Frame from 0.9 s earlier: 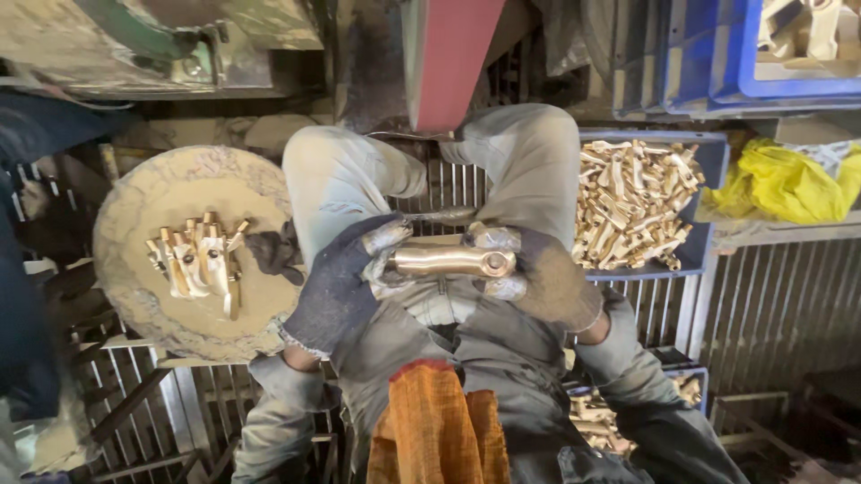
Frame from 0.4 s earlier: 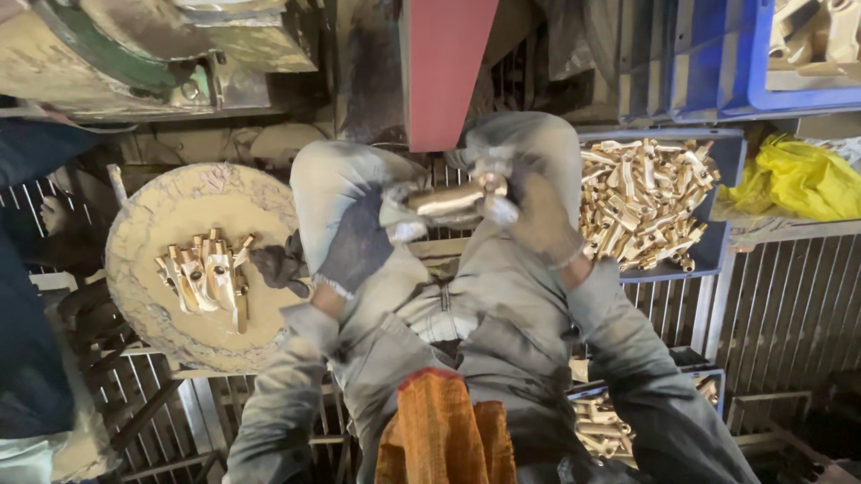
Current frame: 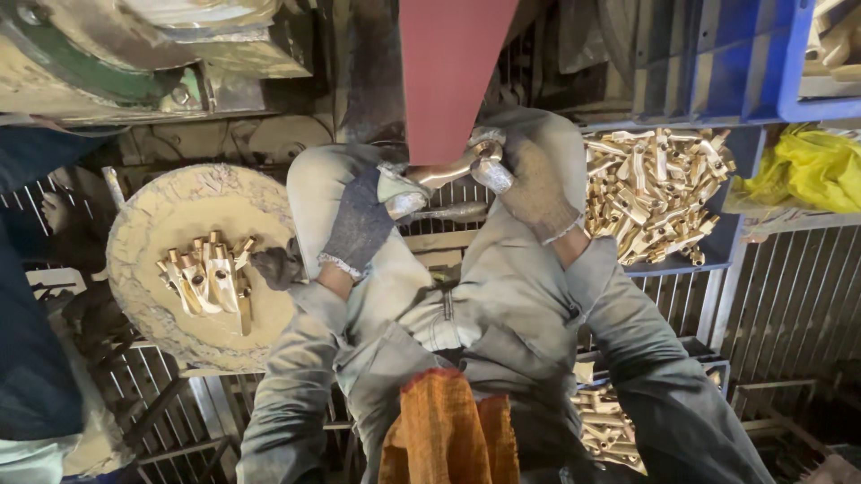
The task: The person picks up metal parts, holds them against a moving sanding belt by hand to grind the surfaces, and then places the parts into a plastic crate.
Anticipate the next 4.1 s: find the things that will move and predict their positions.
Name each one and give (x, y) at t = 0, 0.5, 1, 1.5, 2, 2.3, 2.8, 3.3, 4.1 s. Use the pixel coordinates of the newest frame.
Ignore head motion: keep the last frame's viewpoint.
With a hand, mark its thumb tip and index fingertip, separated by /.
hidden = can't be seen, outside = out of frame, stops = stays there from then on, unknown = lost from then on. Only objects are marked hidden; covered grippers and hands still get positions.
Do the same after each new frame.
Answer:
brass faucet body: (451, 169) (446, 164) (445, 168) (444, 173) (439, 168) (488, 233) (462, 306) (456, 286) (462, 199)
left hand: (417, 195)/(396, 177) (415, 177)/(409, 170) (413, 194)/(403, 171) (408, 197)/(393, 171) (401, 198)/(396, 186) (456, 286)/(440, 241) (421, 297)/(417, 276) (399, 315)/(398, 281) (410, 224)/(387, 192)
right hand: (473, 166)/(477, 138) (466, 142)/(480, 141) (471, 164)/(472, 136) (468, 176)/(467, 149) (472, 147)/(469, 160) (518, 216)/(479, 204) (466, 295)/(462, 281) (466, 312)/(470, 268) (472, 211)/(484, 165)

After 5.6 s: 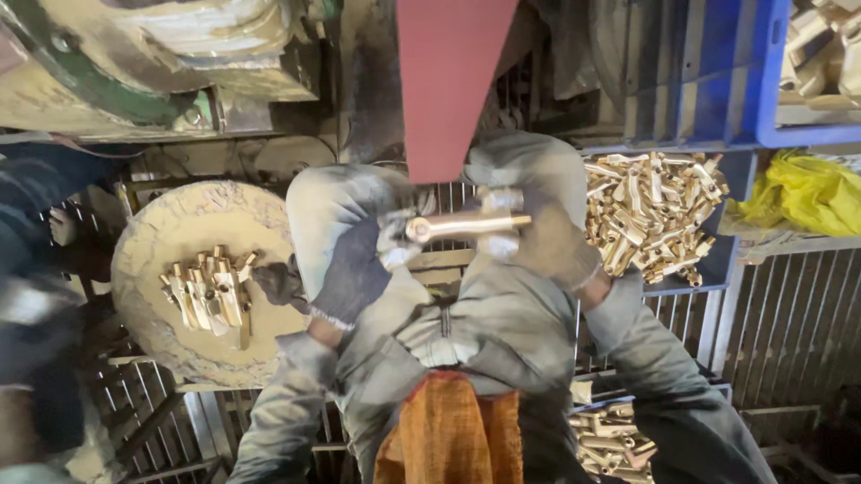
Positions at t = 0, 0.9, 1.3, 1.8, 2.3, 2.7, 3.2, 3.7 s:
brass faucet body: (465, 226) (461, 177) (459, 179) (457, 275) (448, 246) (443, 213) (442, 214) (446, 222)
left hand: (414, 252)/(406, 219) (418, 190)/(421, 180) (419, 197)/(422, 183) (433, 304)/(433, 258) (439, 265)/(431, 225) (426, 216)/(413, 192) (417, 209)/(413, 189) (407, 217)/(413, 199)
right hand: (483, 240)/(485, 203) (468, 158)/(470, 157) (477, 177)/(474, 173) (476, 286)/(479, 249) (446, 264)/(450, 237) (445, 238)/(448, 220) (444, 234)/(449, 214) (445, 230)/(442, 227)

